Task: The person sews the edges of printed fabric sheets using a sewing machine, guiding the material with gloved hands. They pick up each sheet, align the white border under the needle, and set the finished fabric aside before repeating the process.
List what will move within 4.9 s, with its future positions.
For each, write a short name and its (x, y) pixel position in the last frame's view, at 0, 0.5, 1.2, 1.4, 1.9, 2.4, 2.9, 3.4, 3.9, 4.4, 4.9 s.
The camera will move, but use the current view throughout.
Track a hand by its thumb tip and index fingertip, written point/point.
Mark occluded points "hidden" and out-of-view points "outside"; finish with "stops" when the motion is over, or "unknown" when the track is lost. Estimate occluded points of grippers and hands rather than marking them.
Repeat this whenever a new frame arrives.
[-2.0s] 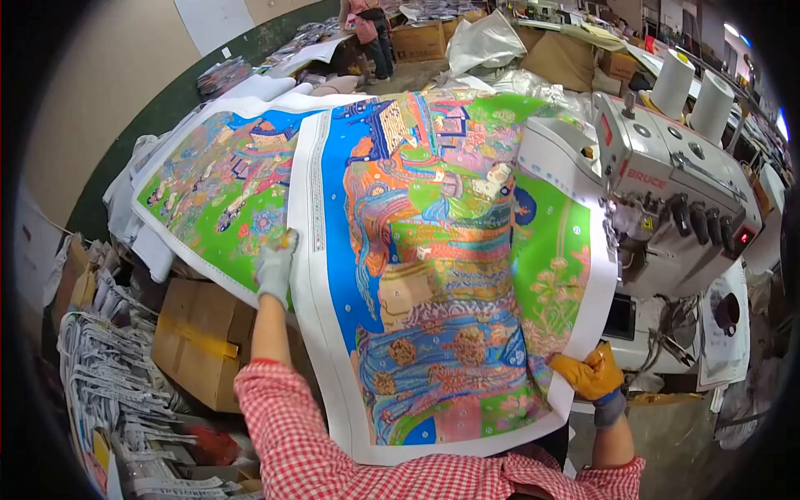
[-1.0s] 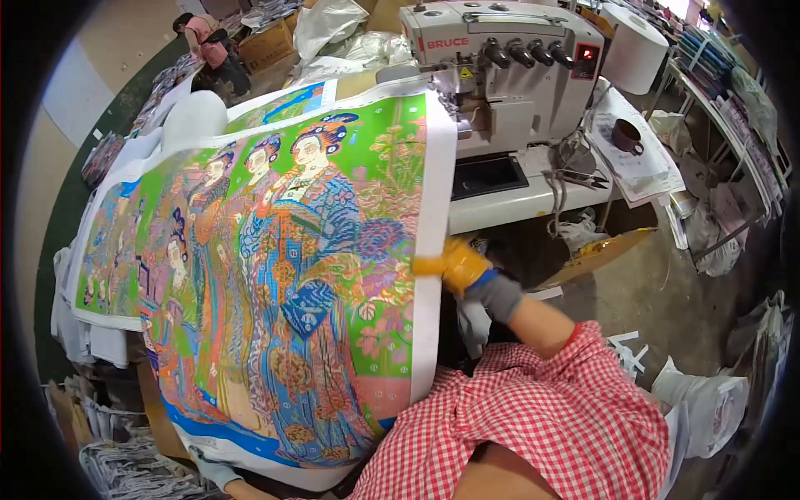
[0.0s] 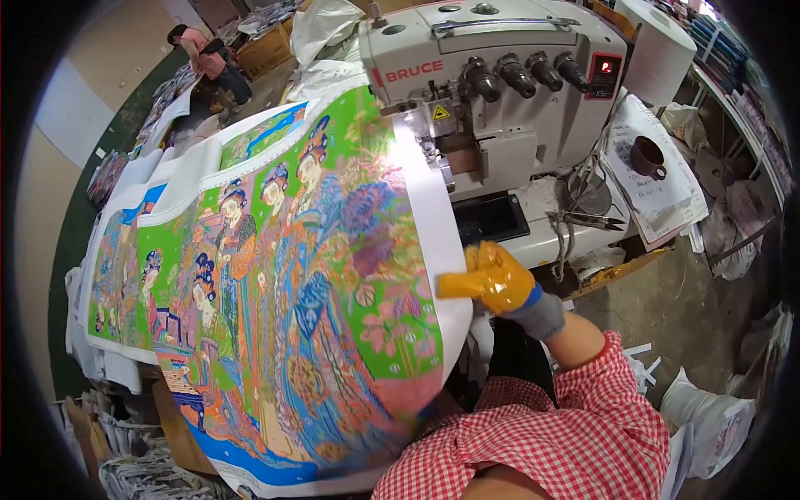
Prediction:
colorful printed fabric sheet: (294, 281) (304, 264) (299, 228) (299, 243) (293, 208) (255, 203) (295, 276) (268, 274) (292, 276) (327, 257) (305, 287)
left hand: (244, 486)/(238, 480) (226, 438)/(228, 429) (215, 370)/(198, 379) (295, 354)/(258, 342) (224, 312)/(217, 295) (255, 297)/(255, 289) (488, 409)/(493, 399) (388, 223)/(375, 191) (433, 199)/(406, 164) (338, 271)/(318, 249) (199, 357)/(206, 358)
right hand: (452, 298)/(447, 292) (463, 386)/(447, 369) (452, 291)/(433, 271) (454, 298)/(437, 271) (454, 292)/(445, 289) (462, 316)/(455, 312) (443, 329)/(426, 318) (451, 356)/(428, 342) (498, 340)/(481, 325) (498, 285)/(486, 272) (481, 343)/(484, 319)

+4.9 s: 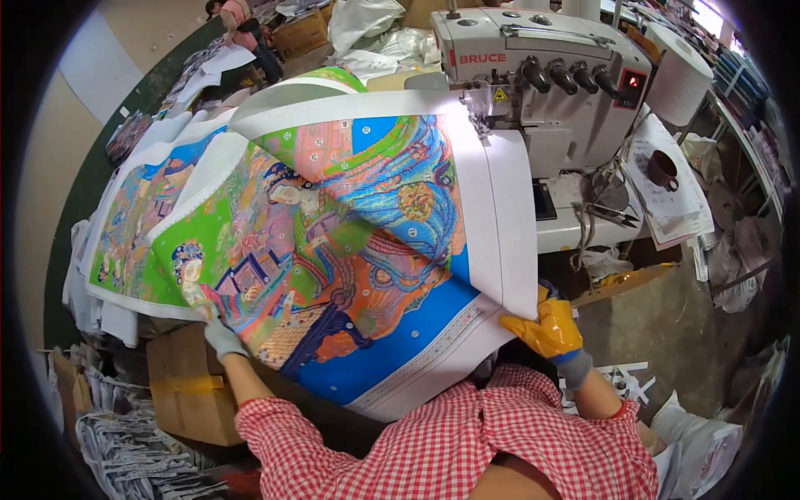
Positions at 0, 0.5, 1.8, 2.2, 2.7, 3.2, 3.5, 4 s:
colorful printed fabric sheet: (344, 244) (320, 239) (383, 274) (373, 233) (369, 192) (360, 211) (350, 215) (356, 224)
left hand: (212, 305)/(219, 308) (253, 378)/(260, 352) (222, 386)/(226, 388) (211, 307)/(218, 324) (225, 220)/(218, 224) (302, 386)/(312, 388) (296, 336)/(315, 331) (310, 346)/(320, 321)
right hand: (508, 316)/(513, 293) (451, 272)/(451, 255) (540, 423)/(525, 396) (530, 376)/(515, 351) (527, 250)/(515, 237) (474, 339)/(475, 336) (491, 279)/(497, 260) (514, 335)/(512, 303)

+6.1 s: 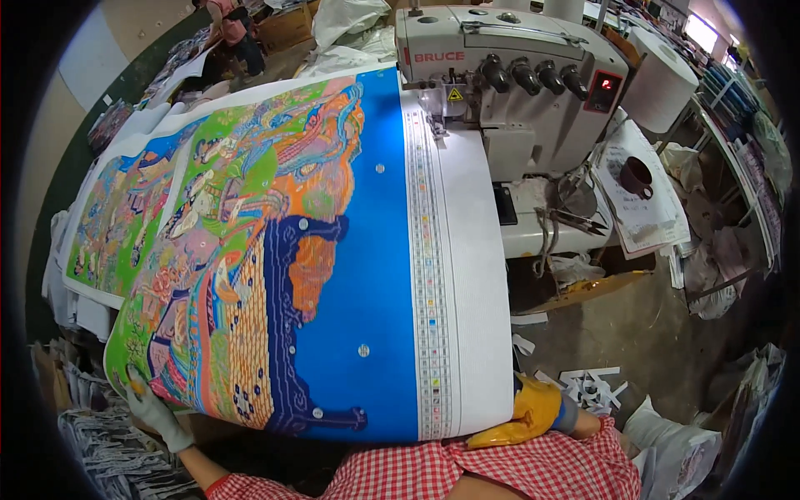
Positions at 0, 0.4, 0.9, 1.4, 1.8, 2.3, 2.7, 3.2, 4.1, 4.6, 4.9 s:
colorful printed fabric sheet: (306, 256) (316, 203) (322, 184) (314, 201) (319, 213) (317, 215) (323, 184) (320, 203) (315, 244) (327, 223) (328, 194)
left hand: (137, 371)/(131, 361) (154, 282)/(145, 277) (192, 210)/(182, 211) (235, 290)/(242, 274) (216, 304)/(229, 289) (141, 298)/(151, 299) (170, 236)/(173, 251) (307, 323)/(274, 288) (233, 361)/(236, 365) (197, 389)/(188, 375) (197, 325)/(189, 311)
right hand: (488, 441)/(467, 417) (478, 354)/(469, 332) (474, 234)/(459, 214) (448, 302)/(447, 292) (483, 390)/(473, 376) (490, 410)/(477, 387) (483, 314)/(476, 288) (456, 326)/(454, 300) (489, 399)/(477, 334) (486, 382)/(476, 327) (471, 341)/(464, 285)

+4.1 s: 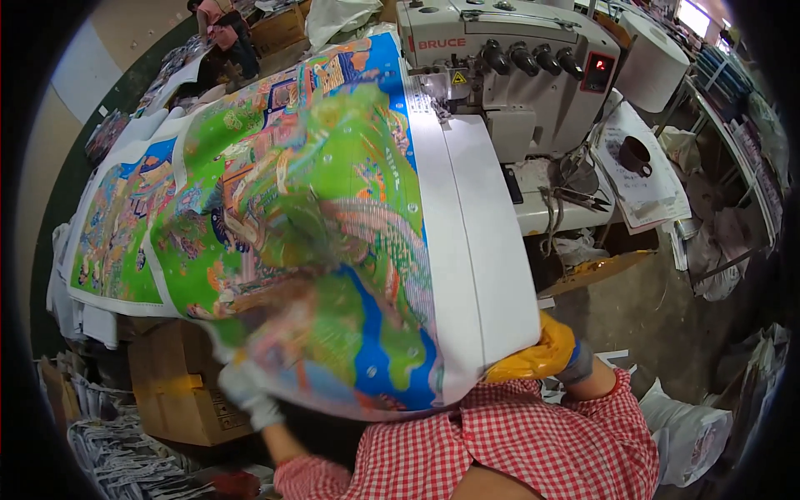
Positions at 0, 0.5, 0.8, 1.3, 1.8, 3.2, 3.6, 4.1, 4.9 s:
colorful printed fabric sheet: (331, 231) (354, 176) (354, 134) (335, 124) (309, 123) (275, 142) (264, 142) (332, 113) (382, 45)
colorful printed fabric sheet: (119, 225) (119, 225) (119, 225) (119, 225) (119, 225) (119, 225) (119, 225) (119, 225) (214, 156)
left hand: (249, 355)/(252, 359) (213, 382)/(204, 368) (213, 317)/(205, 303) (229, 218)/(229, 209) (272, 270)/(263, 257) (366, 277)/(337, 244) (257, 328)/(247, 310) (258, 195)/(254, 183) (353, 241)/(331, 206)
right hand: (510, 372)/(495, 308) (505, 356)/(494, 302) (489, 316)/(480, 262) (492, 271)/(482, 259) (496, 269)/(486, 253) (475, 196)/(478, 193) (479, 205)/(478, 197) (475, 199)/(474, 188) (471, 203)/(472, 196)

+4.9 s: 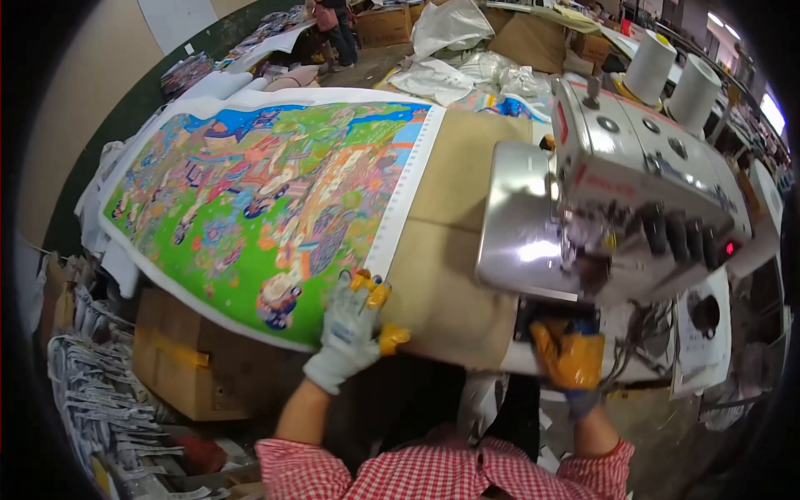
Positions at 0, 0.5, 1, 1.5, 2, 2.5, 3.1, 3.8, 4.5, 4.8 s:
colorful printed fabric sheet: (262, 200) (227, 218) (288, 323) (307, 302) (310, 302) (327, 284) (331, 280) (349, 279) (355, 256) (366, 284)
left hand: (404, 327)/(391, 285) (305, 305)/(306, 296) (423, 461)/(433, 447) (510, 267)/(508, 241) (519, 302)/(522, 277) (491, 294)/(500, 268) (271, 333)/(278, 321) (205, 387)/(207, 372) (246, 282)/(236, 256) (340, 378)/(314, 356)
right hand: (540, 331)/(543, 323) (538, 348)/(545, 331) (481, 349)/(515, 295) (476, 417)/(475, 403) (475, 454)/(465, 433) (491, 411)/(488, 387) (503, 392)/(502, 381) (472, 475)/(472, 447) (498, 386)/(483, 371) (486, 490)/(481, 450)

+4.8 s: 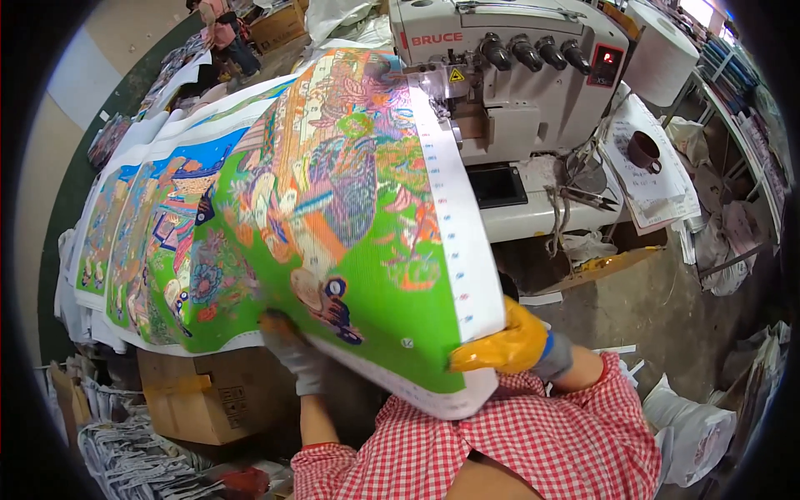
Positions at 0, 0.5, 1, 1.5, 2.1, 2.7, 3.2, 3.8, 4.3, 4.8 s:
colorful printed fabric sheet: (306, 225) (301, 218) (313, 149) (272, 179) (299, 215) (290, 216) (287, 232) (299, 230) (300, 237) (311, 289)
left hand: (314, 322)/(284, 308) (218, 358)/(217, 365) (230, 255)/(230, 254) (310, 293)/(309, 286) (454, 210)/(461, 188) (422, 156)/(420, 134) (337, 409)/(302, 380) (355, 348)/(344, 332) (191, 261)/(192, 254) (271, 486)/(263, 483)
right hand: (461, 359)/(438, 315) (453, 357)/(440, 342) (451, 235)/(438, 212) (472, 295)/(456, 274) (441, 279)/(433, 270) (460, 308)/(445, 297) (441, 276)/(435, 266) (521, 251)/(526, 247) (505, 263)/(514, 259) (442, 402)/(427, 365)

